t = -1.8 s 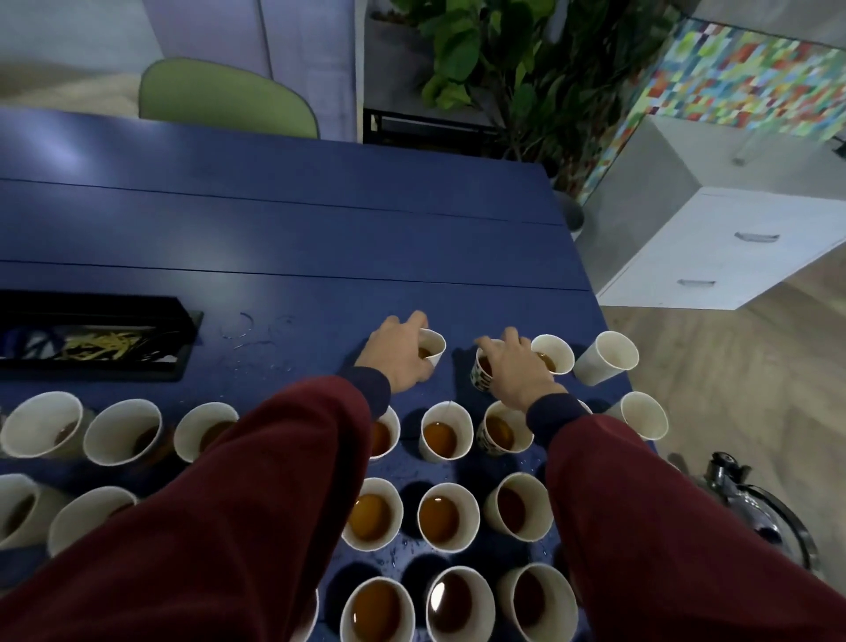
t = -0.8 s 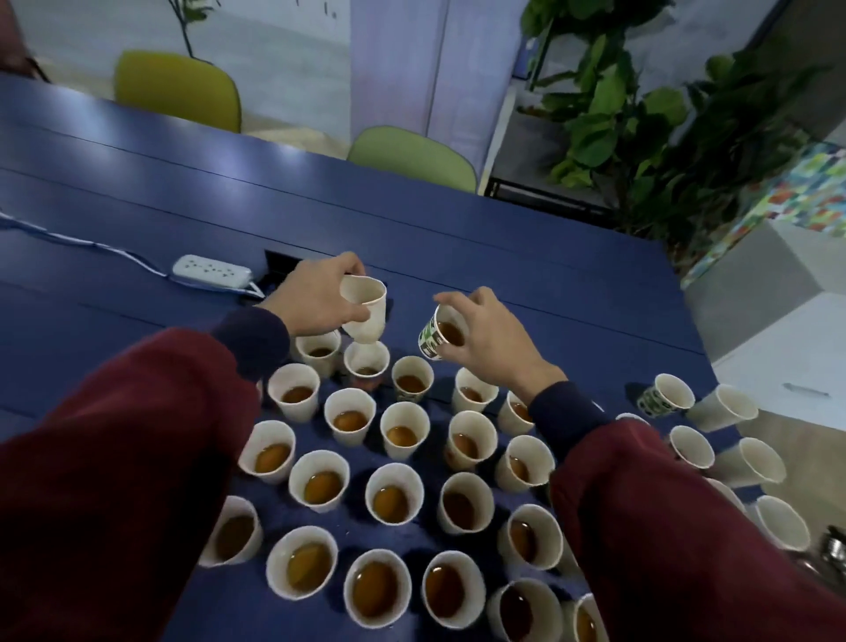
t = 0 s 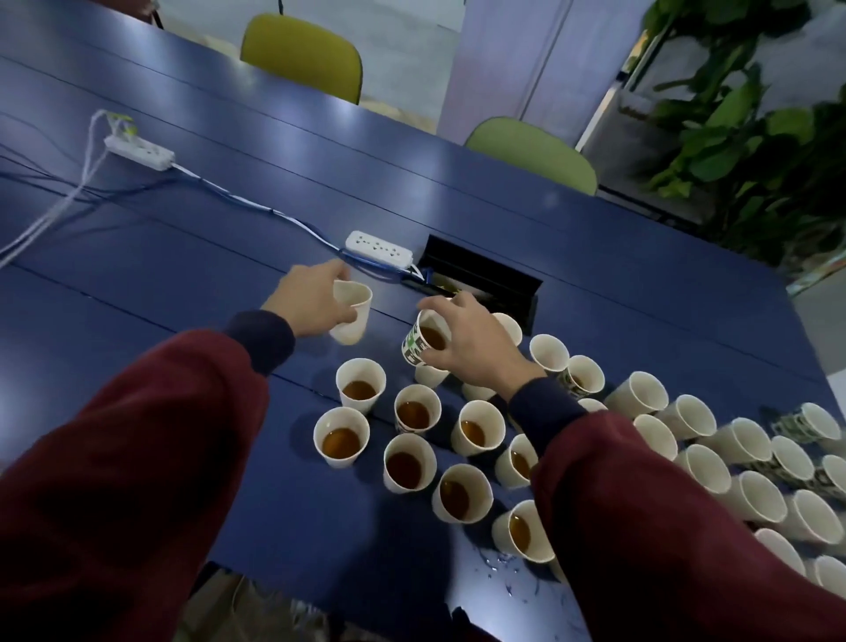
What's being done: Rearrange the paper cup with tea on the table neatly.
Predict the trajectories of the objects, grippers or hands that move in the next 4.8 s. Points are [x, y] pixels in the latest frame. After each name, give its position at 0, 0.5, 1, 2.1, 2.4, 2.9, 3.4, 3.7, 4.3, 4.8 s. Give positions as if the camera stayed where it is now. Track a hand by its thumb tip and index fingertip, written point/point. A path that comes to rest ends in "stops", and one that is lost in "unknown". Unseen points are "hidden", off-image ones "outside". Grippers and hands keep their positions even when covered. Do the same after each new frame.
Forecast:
white paper cup with tea: [349, 311] [320, 322] [319, 316] [326, 306] [385, 289] [393, 297] stops
green-patterned paper cup with tea: [426, 339] [386, 323] [370, 340] stops
left hand: [352, 314]/[344, 288] [322, 329]/[309, 308] [320, 331]/[306, 300] [321, 327]/[319, 301] [332, 362]/[329, 309] [331, 370]/[334, 310] [332, 325]/[323, 307] [380, 260]/[377, 258] [663, 414]/[644, 405] [791, 440]/[777, 423]
right hand: [418, 354]/[418, 305] [379, 336]/[377, 296] [351, 352]/[365, 315] [307, 305]/[324, 289] [371, 289]/[385, 272] [377, 296]/[395, 278] [389, 287]/[421, 263] [449, 314]/[463, 302] [681, 450]/[688, 441] [822, 484]/[825, 480]

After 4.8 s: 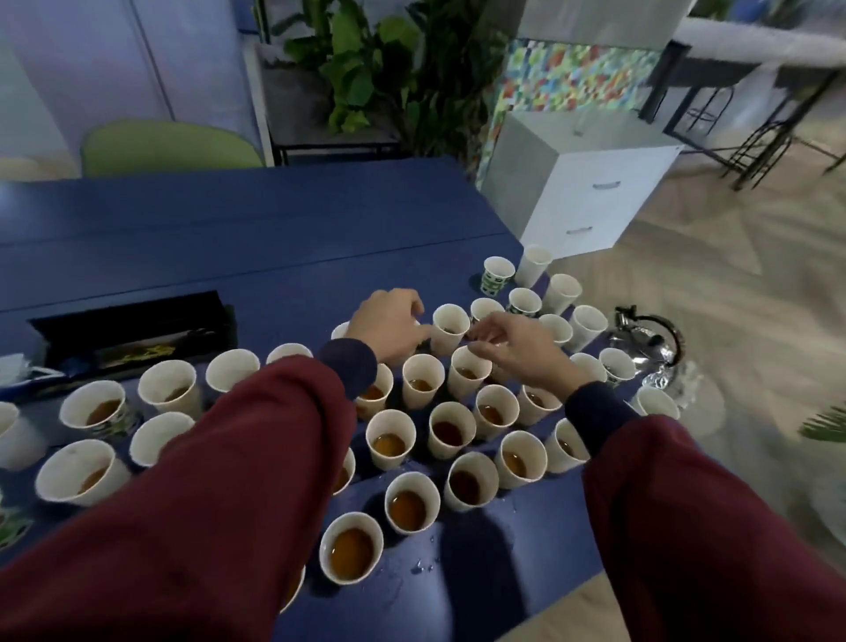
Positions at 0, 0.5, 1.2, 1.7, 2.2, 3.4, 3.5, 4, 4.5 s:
green-patterned paper cup with tea: [496, 275] [496, 275] [491, 271] [474, 265] [329, 318] outside outside outside outside
left hand: [430, 327]/[422, 317] [499, 280]/[481, 262] [486, 274]/[485, 262] [497, 286]/[476, 263] [350, 354]/[323, 318] outside outside outside outside
right hand: [470, 345]/[477, 337] [508, 282]/[518, 258] [490, 274]/[492, 251] [474, 270]/[467, 241] [310, 336]/[310, 296] outside outside outside outside

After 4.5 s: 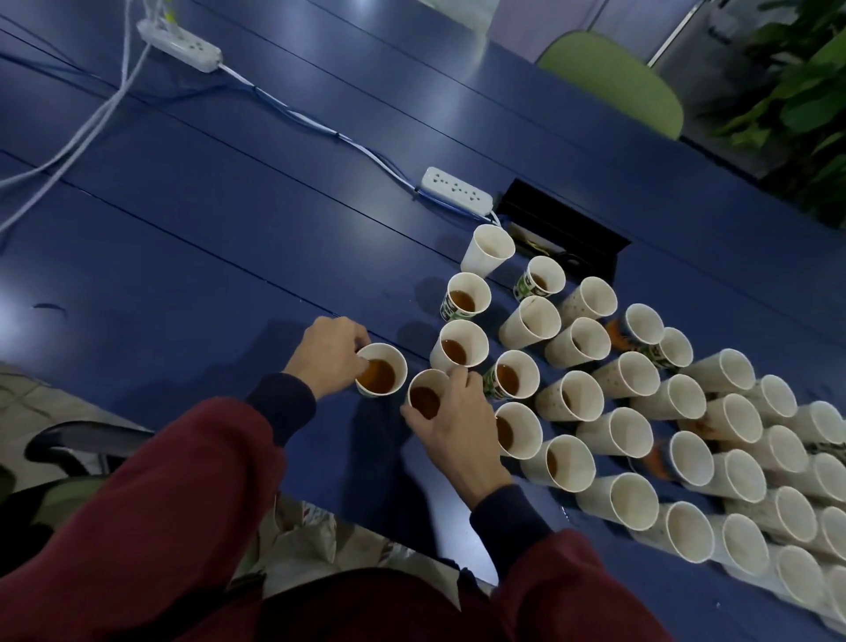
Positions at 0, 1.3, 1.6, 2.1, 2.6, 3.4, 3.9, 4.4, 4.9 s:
left hand: [354, 360]/[366, 352] [360, 348]/[363, 344] [371, 332]/[373, 325] [347, 349]/[361, 347] [386, 316]/[384, 307] [737, 420]/[724, 412] outside outside outside
right hand: [403, 406]/[445, 380] [432, 326]/[472, 313] [474, 298]/[494, 306] [471, 331]/[491, 323] [479, 339]/[498, 329] [753, 456]/[753, 449] outside outside outside

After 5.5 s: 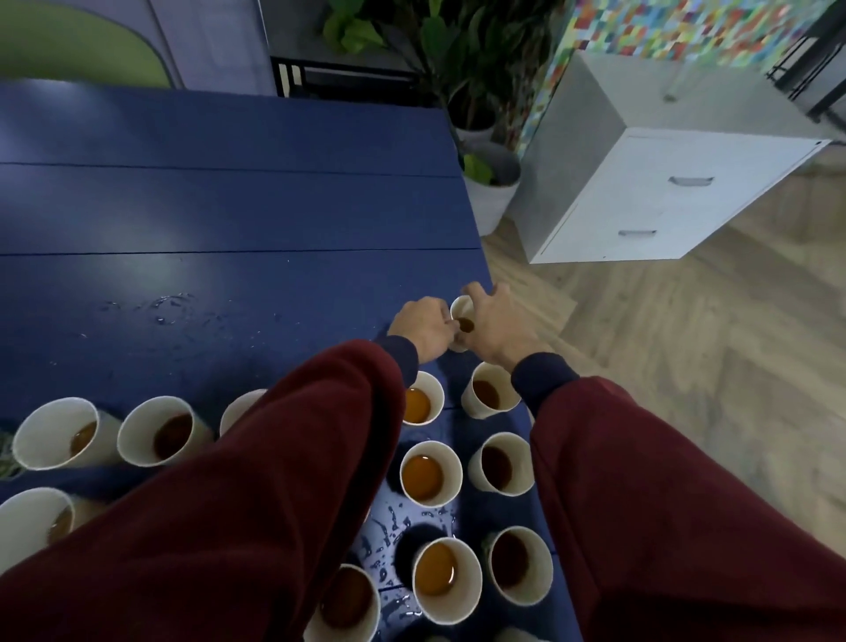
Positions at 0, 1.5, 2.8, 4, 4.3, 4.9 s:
white paper cup with tea: [463, 322] outside outside outside outside outside
left hand: [453, 320]/[448, 329] outside outside outside outside outside

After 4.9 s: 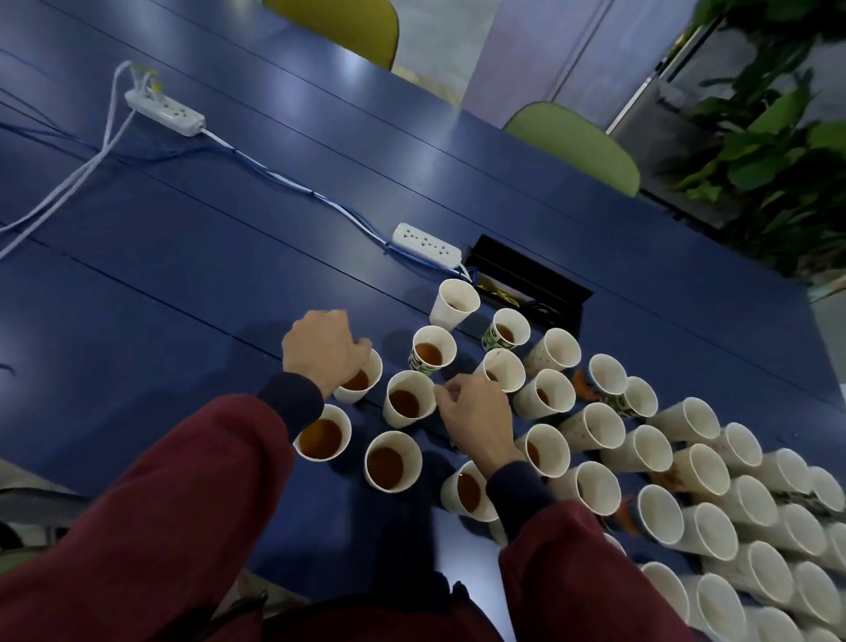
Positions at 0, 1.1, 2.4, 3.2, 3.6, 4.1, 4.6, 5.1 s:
left hand: [358, 335]/[340, 335] [458, 460]/[451, 450] [467, 420]/[461, 416] [549, 448]/[533, 438] [562, 456]/[551, 445] [604, 501]/[607, 475] [615, 532]/[598, 517] [593, 521]/[582, 515]
right hand: [435, 383]/[442, 401] [566, 492]/[567, 499] [528, 464]/[555, 440] [583, 506]/[597, 458] [588, 499]/[606, 460] [639, 538]/[663, 499] [660, 538]/[689, 507] [674, 597]/[668, 596]

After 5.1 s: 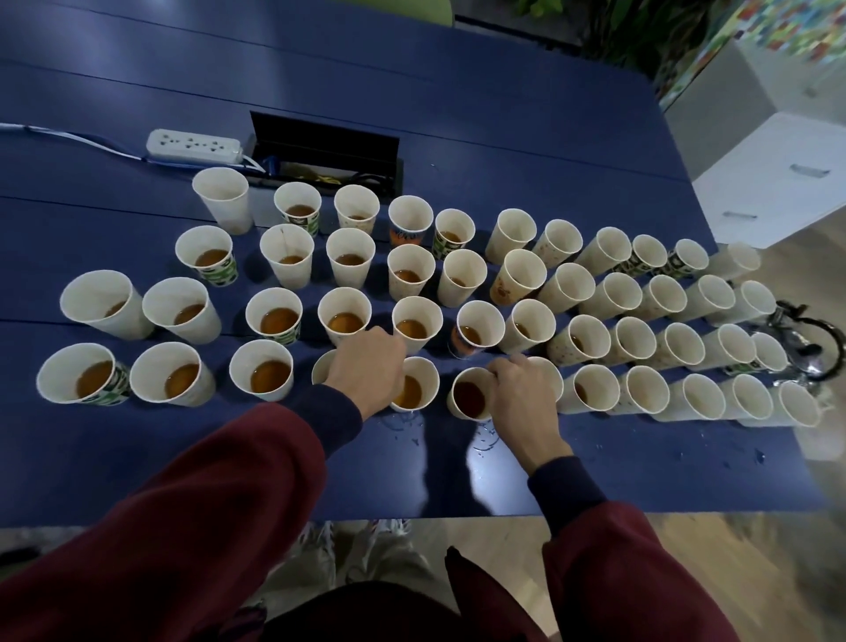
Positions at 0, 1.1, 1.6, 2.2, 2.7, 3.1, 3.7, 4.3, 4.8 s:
left hand: [395, 351]/[388, 351] [396, 308]/[389, 293] [456, 291]/[442, 275] [476, 283]/[468, 250] [483, 286]/[485, 260] [485, 238]/[476, 218] [445, 202]/[446, 198] [476, 212]/[461, 212] [458, 239]/[453, 236]
right hand: [500, 387]/[494, 389] [507, 309]/[511, 326] [552, 310]/[553, 315] [550, 296]/[551, 300] [541, 270]/[544, 264] [537, 255]/[543, 254] [536, 234]/[539, 238] stops

